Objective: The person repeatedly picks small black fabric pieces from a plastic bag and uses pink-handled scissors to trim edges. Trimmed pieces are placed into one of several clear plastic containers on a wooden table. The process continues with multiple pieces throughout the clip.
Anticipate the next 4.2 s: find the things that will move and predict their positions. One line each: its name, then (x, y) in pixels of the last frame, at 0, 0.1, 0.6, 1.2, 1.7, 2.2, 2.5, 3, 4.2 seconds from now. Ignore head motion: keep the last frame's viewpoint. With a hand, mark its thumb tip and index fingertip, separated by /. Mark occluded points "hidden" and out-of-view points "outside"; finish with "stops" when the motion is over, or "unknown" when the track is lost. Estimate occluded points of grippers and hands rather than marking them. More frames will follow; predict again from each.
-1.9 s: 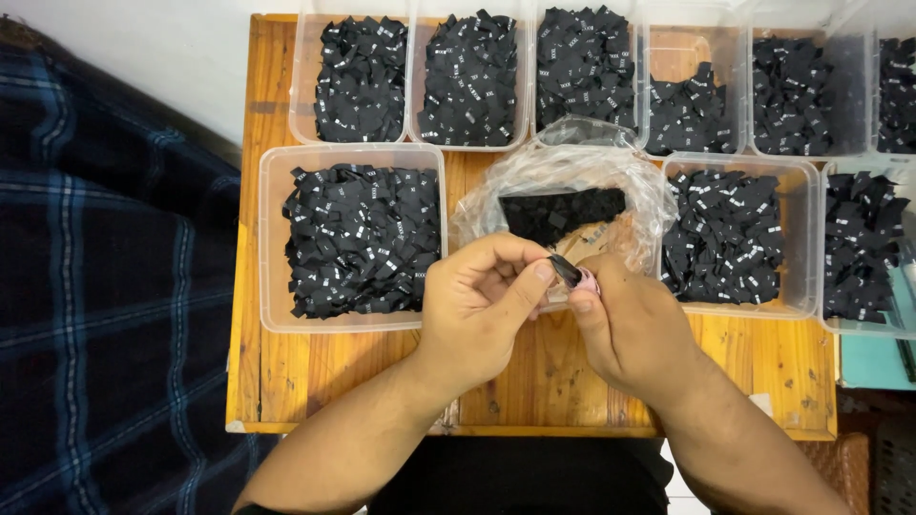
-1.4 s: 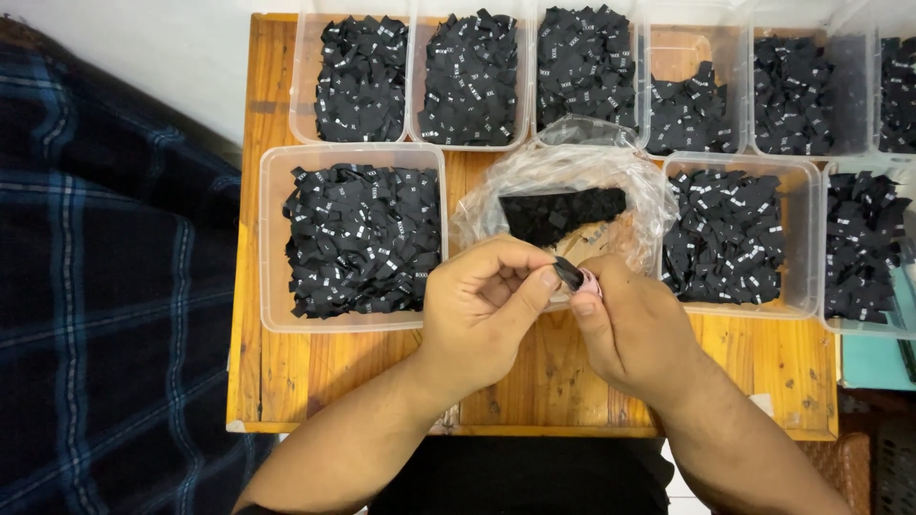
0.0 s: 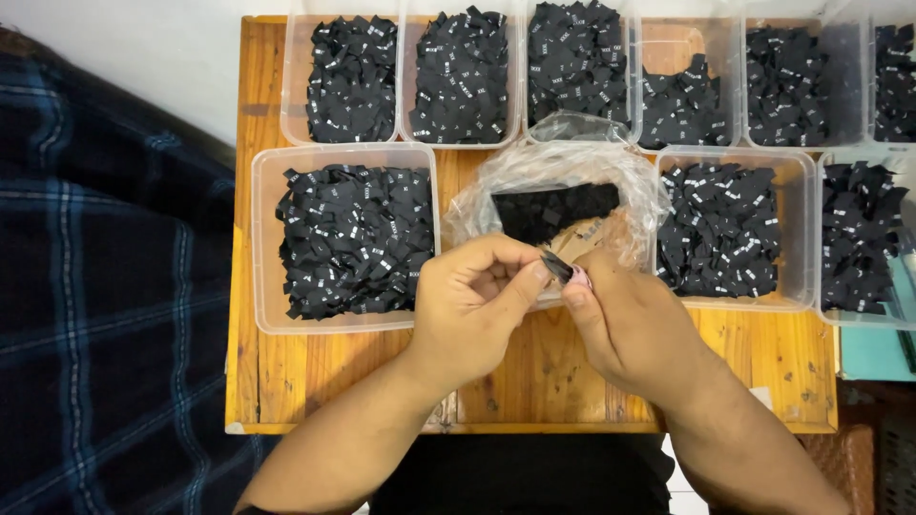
pink-handled thread snips: (575, 278) (571, 276) (568, 276) (598, 254) (584, 269) (580, 282) (579, 282) (580, 283) (634, 259)
small black fabric label: (544, 259) (541, 255) (540, 257) (549, 256) (549, 259) (549, 267) (548, 267) (548, 268) (563, 272)
left hand: (544, 262)/(550, 265) (537, 260)/(545, 266) (534, 262)/(540, 267) (537, 263)/(546, 254) (539, 261)/(547, 254) (543, 269)/(549, 266) (542, 269)/(551, 269) (542, 272)/(551, 269) (537, 282)/(568, 259)
right hand: (571, 290)/(573, 290) (576, 286)/(575, 301) (569, 281)/(580, 312) (609, 262)/(585, 290) (584, 271)/(560, 275) (572, 299)/(568, 289) (577, 298)/(570, 292) (576, 300)/(572, 292) (581, 268)/(576, 261)

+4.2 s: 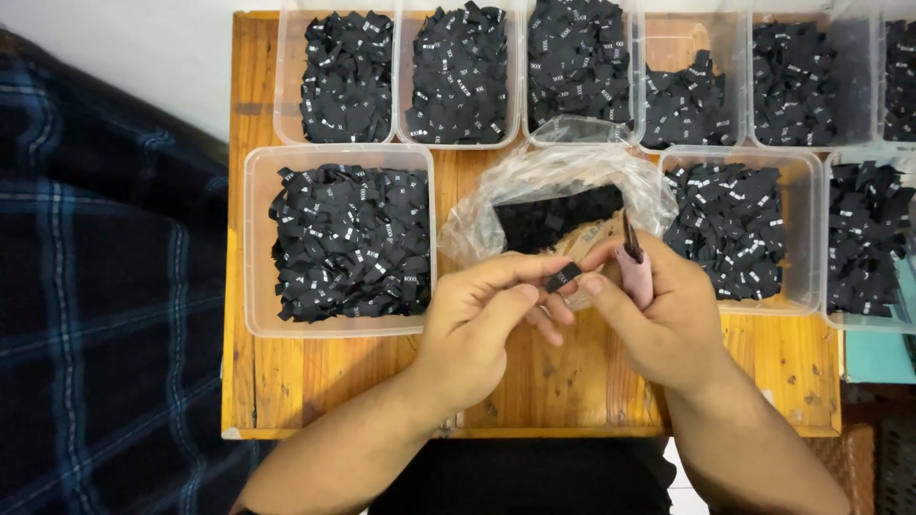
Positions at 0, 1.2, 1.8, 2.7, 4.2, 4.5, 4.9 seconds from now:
pink-handled thread snips: (635, 265) (764, 70) (795, 140) (701, 187) (736, 223) (733, 222) (711, 227)
wide clear plastic container of black labels: (339, 240) (339, 240) (338, 244) (366, 231) (355, 225) stops
left hand: (536, 288)/(567, 264) (541, 304)/(563, 285) (446, 246)/(434, 254) (475, 250)/(466, 216) (403, 239)/(401, 217) (394, 232)/(403, 218) (438, 227)/(415, 214)
right hand: (581, 274)/(575, 265) (706, 86)/(710, 117) (733, 130)/(733, 121) (674, 188)/(684, 188) (687, 200)/(706, 185) (682, 197)/(702, 184) (666, 209)/(677, 199)

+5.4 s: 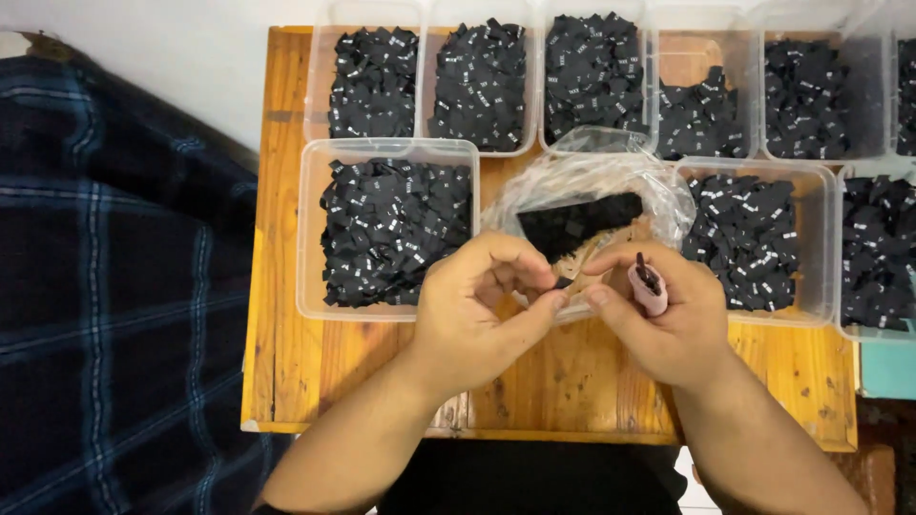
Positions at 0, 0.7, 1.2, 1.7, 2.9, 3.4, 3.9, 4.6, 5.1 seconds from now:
pink-handled thread snips: (647, 283) (646, 293) (644, 285) (644, 276) (641, 264) (603, 280) (586, 296) (583, 303) (581, 304)
small black fabric label: (561, 283) (580, 293) (568, 286) (576, 286) (560, 274) (545, 266) (551, 278) (547, 283) (546, 284)
left hand: (561, 294)/(546, 275) (571, 305)/(571, 289) (565, 292)/(558, 282) (566, 289)/(573, 279) (552, 280)/(555, 271) (538, 272)/(543, 260) (546, 281)/(549, 282) (544, 284)/(551, 291) (542, 283)/(547, 295)
right hand: (593, 286)/(594, 271) (590, 298)/(591, 296) (592, 281)/(589, 271) (588, 289)/(584, 275) (640, 279)/(594, 276) (610, 295)/(580, 303) (584, 312)/(564, 294) (580, 316)/(574, 310) (578, 314)/(571, 316)

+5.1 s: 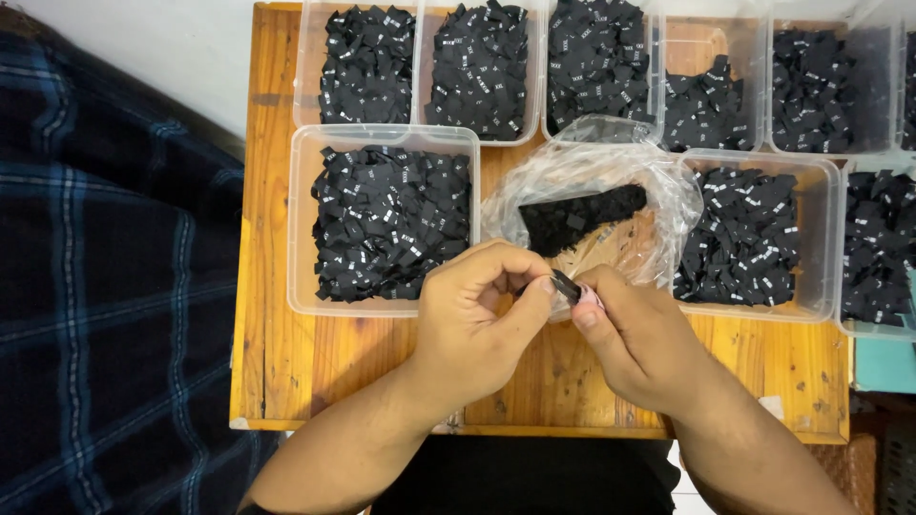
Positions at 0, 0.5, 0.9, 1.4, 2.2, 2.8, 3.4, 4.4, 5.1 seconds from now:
pink-handled thread snips: (584, 298) (584, 296) (583, 298) (580, 299) (586, 309) (596, 296) (614, 292) (657, 284) (659, 281)
small black fabric label: (552, 278) (553, 277) (553, 278) (551, 277) (557, 284) (564, 278) (556, 260) (593, 290) (592, 290)
left hand: (549, 276)/(553, 289) (550, 279)/(555, 292) (549, 279)/(553, 295) (548, 279)/(550, 298) (555, 290)/(556, 307) (560, 282)/(568, 285) (551, 278)/(549, 246) (583, 295)/(597, 277) (590, 295)/(600, 277)
right hand: (582, 308)/(573, 309) (583, 310)/(577, 314) (584, 312)/(580, 317) (579, 311)/(593, 331) (587, 319)/(607, 348) (605, 303)/(624, 346) (623, 305)/(598, 326) (604, 298)/(596, 302) (611, 295)/(602, 299)

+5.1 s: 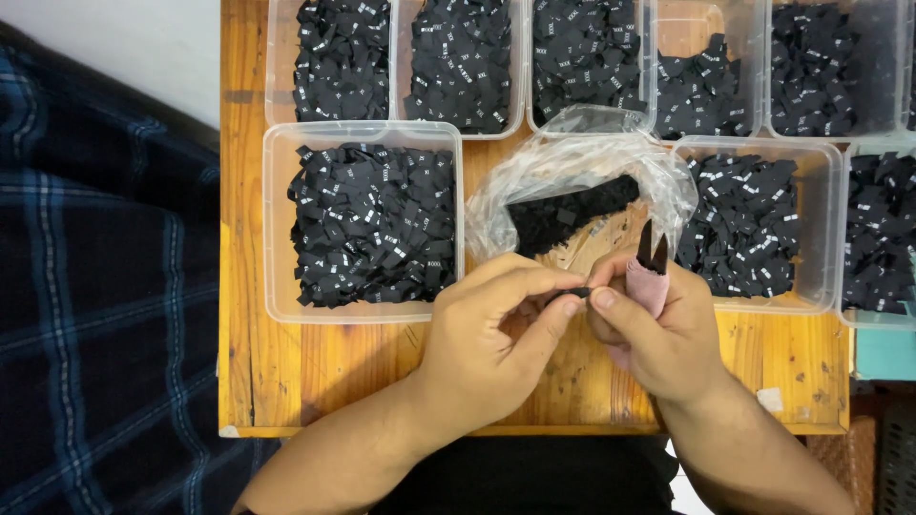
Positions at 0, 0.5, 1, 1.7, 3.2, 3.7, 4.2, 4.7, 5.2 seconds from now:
pink-handled thread snips: (648, 279) (642, 279) (587, 294) (589, 306) (593, 304) (589, 296) stops
small black fabric label: (578, 292) (567, 285) (546, 281) (554, 292) (551, 286) (529, 264) (531, 266) (539, 270) (540, 271)
left hand: (574, 299)/(584, 280) (566, 293)/(570, 287) (538, 286)/(544, 286) (547, 295)/(554, 294) (545, 288)/(551, 288) (527, 270)/(538, 258) (530, 272)/(541, 273) (539, 276)/(546, 276) (541, 278)/(548, 278)
right hand: (599, 295)/(590, 299) (602, 292)/(588, 280) (577, 317)/(567, 277) (576, 328)/(570, 284) (577, 316)/(567, 299) (582, 308)/(570, 299) (570, 311)/(565, 292) (569, 312)/(567, 296) (569, 311)/(568, 299)

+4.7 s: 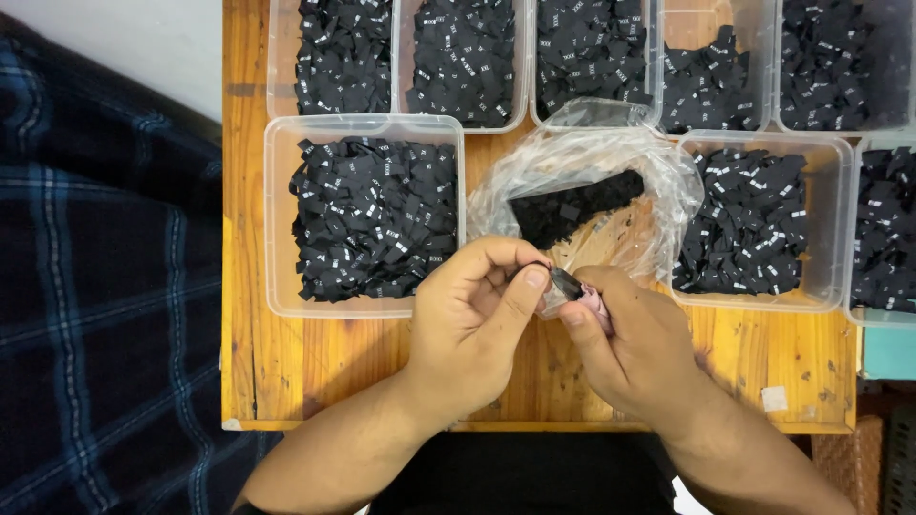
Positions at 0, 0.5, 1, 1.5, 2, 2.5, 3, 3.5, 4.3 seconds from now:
pink-handled thread snips: (588, 296) (589, 295) (595, 290) (638, 292) (648, 293) (639, 293) (656, 292) (657, 291) (654, 282)
small black fabric label: (542, 266) (544, 267) (546, 260) (552, 278) (549, 279) (572, 286) (585, 288) stops
left hand: (542, 272)/(550, 272) (545, 274)/(552, 274) (540, 268)/(554, 263) (553, 285)/(561, 275) (549, 282)/(559, 273) (562, 288)/(559, 278) (576, 298)/(570, 289) (580, 300)/(572, 287) (583, 307)/(583, 272)
right hand: (573, 309)/(570, 293) (573, 308)/(571, 296) (587, 299)/(573, 299) (593, 299)/(597, 283) (600, 298)/(599, 284) (587, 300)/(588, 285) (605, 297)/(600, 293) (603, 295)/(598, 302) (605, 291)/(599, 295)

